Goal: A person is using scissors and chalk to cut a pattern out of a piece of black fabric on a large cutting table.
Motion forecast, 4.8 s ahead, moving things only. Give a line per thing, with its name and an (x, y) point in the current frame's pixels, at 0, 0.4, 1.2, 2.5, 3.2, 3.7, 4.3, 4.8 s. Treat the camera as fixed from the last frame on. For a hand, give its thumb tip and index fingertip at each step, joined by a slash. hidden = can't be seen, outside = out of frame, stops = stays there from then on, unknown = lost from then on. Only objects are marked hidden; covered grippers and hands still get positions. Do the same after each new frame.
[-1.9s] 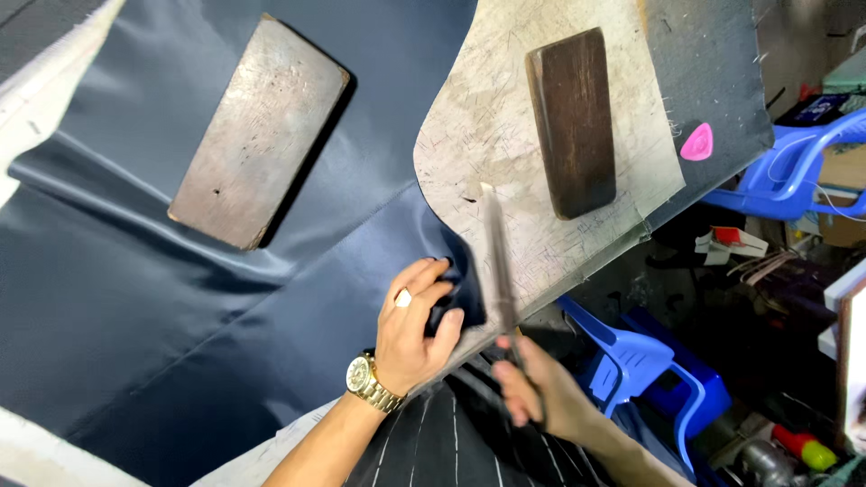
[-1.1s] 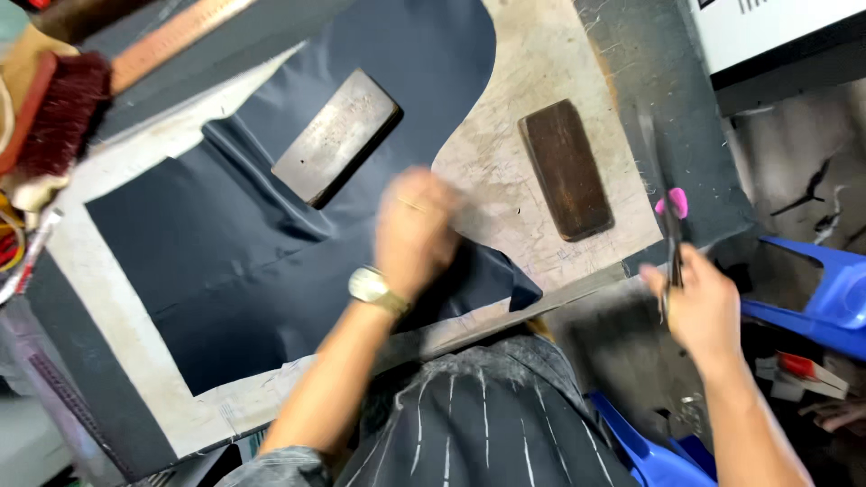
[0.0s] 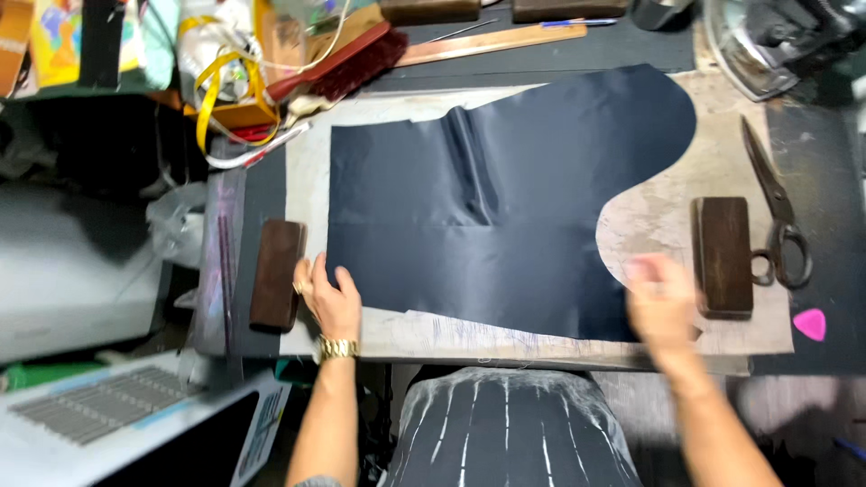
dark fabric piece: (494, 210) (503, 218) (534, 75) (503, 201) (490, 207) (504, 242) stops
wooden weight block: (277, 275) (277, 275) (277, 275) (277, 275) (277, 275) (283, 257) (283, 235) (283, 235)
wooden weight block: (721, 257) (721, 257) (721, 257) (721, 257) (721, 257) (735, 227) (744, 221) (744, 221)
left hand: (339, 269)/(325, 254) (367, 259)/(348, 237) (236, 177)/(263, 140) (364, 158)/(352, 130) (374, 242)/(359, 219) (317, 278)/(290, 257) (389, 227)/(379, 202) (371, 217)/(371, 206)
right hand: (633, 267)/(635, 259) (372, 308)/(374, 253) outside (701, 197)/(700, 199) (656, 254)/(684, 245) (715, 257)/(724, 245) (635, 238)/(644, 212) (669, 217)/(676, 200)

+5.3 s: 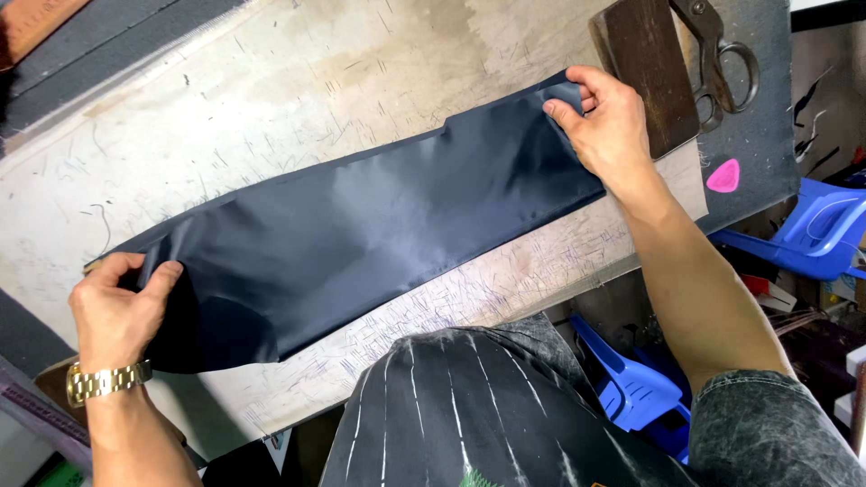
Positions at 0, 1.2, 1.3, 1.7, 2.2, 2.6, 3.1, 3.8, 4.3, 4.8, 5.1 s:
dark fabric piece: (372, 230) (363, 236) (364, 230) (353, 231) stops
wooden weight block: (647, 70) (647, 70) (647, 70) (647, 70) (647, 70) (647, 70) (647, 70) (647, 70) (647, 70) (640, 42) (557, 207)
left hand: (174, 266)/(154, 267) (147, 263)/(136, 267) (133, 261)/(120, 264) (228, 270)/(176, 253) (231, 268)/(177, 251) (239, 270)/(185, 249) (233, 271)/(180, 251) (231, 268)/(181, 252) (230, 270)/(178, 255) (335, 264)/(311, 243) (566, 240)/(580, 174)
right hand: (547, 107)/(565, 76) (508, 150)/(523, 132) (510, 152)/(523, 132) (501, 154)/(520, 135) (501, 158)/(519, 134) (504, 158)/(525, 133) (503, 160)/(522, 137) (502, 159)/(520, 135) (503, 157)/(520, 133) (618, 97)/(655, 64) (583, 236)/(583, 199)

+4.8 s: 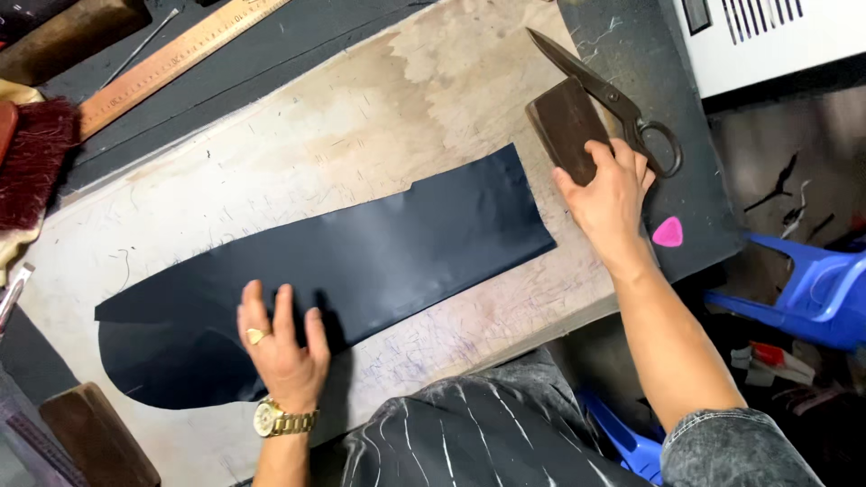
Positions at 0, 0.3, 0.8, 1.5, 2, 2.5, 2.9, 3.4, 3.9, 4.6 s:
large tailor's scissors: (617, 106) (617, 106) (617, 109) (655, 133) (635, 108) (613, 107) (615, 106) (612, 108) (602, 114) (609, 91)
wooden weight block: (571, 131) (494, 265) (375, 230) (351, 241) stops
left hand: (309, 311)/(288, 290) (514, 292)/(512, 233) (391, 262)/(341, 212) (490, 203)/(492, 198) stops
right hand: (557, 173)/(585, 148) (527, 288)/(525, 256) (638, 173)/(641, 154) (705, 163)/(681, 165) (689, 119)/(666, 129) (670, 120)/(654, 118) (671, 120)/(653, 117) (673, 122)/(657, 125) (664, 133)/(650, 118) (661, 122)/(666, 117)

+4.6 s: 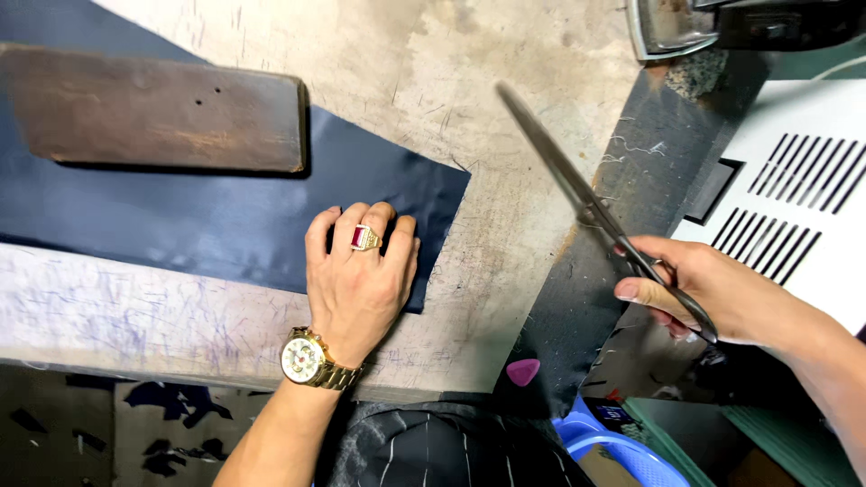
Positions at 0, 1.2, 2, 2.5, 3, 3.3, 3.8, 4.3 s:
large tailor's scissors: (598, 216) (548, 310) (535, 296) (531, 267) (489, 171) (476, 189) stops
pink tailor's chalk: (522, 371) (522, 371) (522, 371) (522, 371) (512, 361) (506, 355) (521, 344) (420, 378)
left hand: (408, 231)/(405, 224) (411, 230)/(411, 212) (411, 228)/(413, 209) (395, 253)/(391, 231) outside outside outside outside
right hand: (615, 292)/(619, 288) (530, 394)/(545, 410) (511, 378)/(500, 359) (509, 307)/(548, 276) (516, 245)/(536, 233) (506, 335)/(525, 324) (512, 327)/(541, 332) (443, 353)/(432, 360)

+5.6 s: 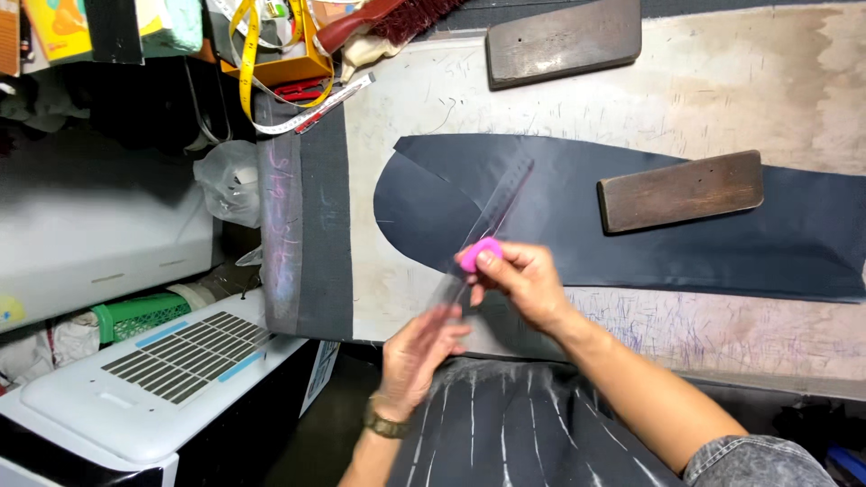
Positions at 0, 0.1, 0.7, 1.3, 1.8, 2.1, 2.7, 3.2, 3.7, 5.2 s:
pink tailor's chalk: (480, 254) (490, 239) (439, 158) (394, 192) (374, 164) (373, 161) (366, 150) (387, 127) (390, 136) (385, 158)
clear plastic ruler: (476, 248) (477, 253) (430, 215) (417, 182) stops
left hand: (456, 337)/(446, 302) (408, 322)/(412, 310) (418, 261)/(423, 261) (402, 202)/(402, 201) (380, 171)/(380, 176) (379, 169)/(378, 172) (372, 162)/(366, 157) (400, 142)/(392, 127) (401, 151)/(396, 135) (390, 166)/(392, 153)
right hand: (479, 254)/(464, 259) (486, 239)/(477, 249) (438, 167)/(443, 181) (411, 181)/(413, 170) (401, 169)/(413, 145) stops

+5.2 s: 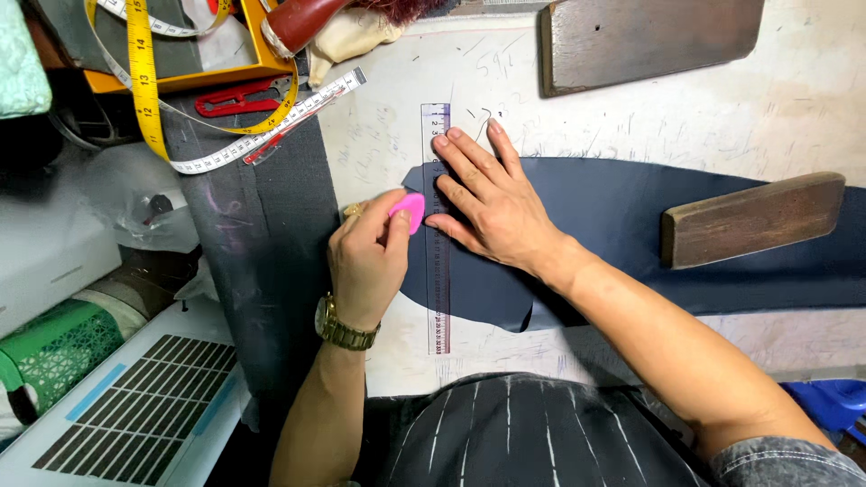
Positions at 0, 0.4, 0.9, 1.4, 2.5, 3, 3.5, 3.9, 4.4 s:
dark fabric piece: (629, 237) (629, 237) (629, 237) (629, 237) (660, 234) (671, 271) (628, 254) (588, 281) (527, 266)
wooden weight block: (752, 219) (752, 219) (752, 219) (802, 224) outside stops
pink tailor's chalk: (407, 211) (447, 274) (526, 277) hidden hidden hidden hidden hidden hidden
clear plastic ruler: (437, 229) (446, 227) (321, 240) (340, 280) (340, 280) (340, 280) (340, 280) (340, 280) hidden
left hand: (405, 208)/(406, 189) (429, 284)/(420, 260) (376, 306)/(366, 286) outside (540, 297)/(504, 266) (551, 326)/(555, 313) (454, 327)/(410, 320) (387, 252)/(383, 252) (367, 221)/(333, 213)
right hand: (421, 215)/(437, 181) (452, 269)/(452, 250) (540, 286)/(537, 254) (680, 263)/(692, 230) (676, 309)/(675, 300) (701, 380)/(707, 363) outside (791, 332)/(808, 300) outside

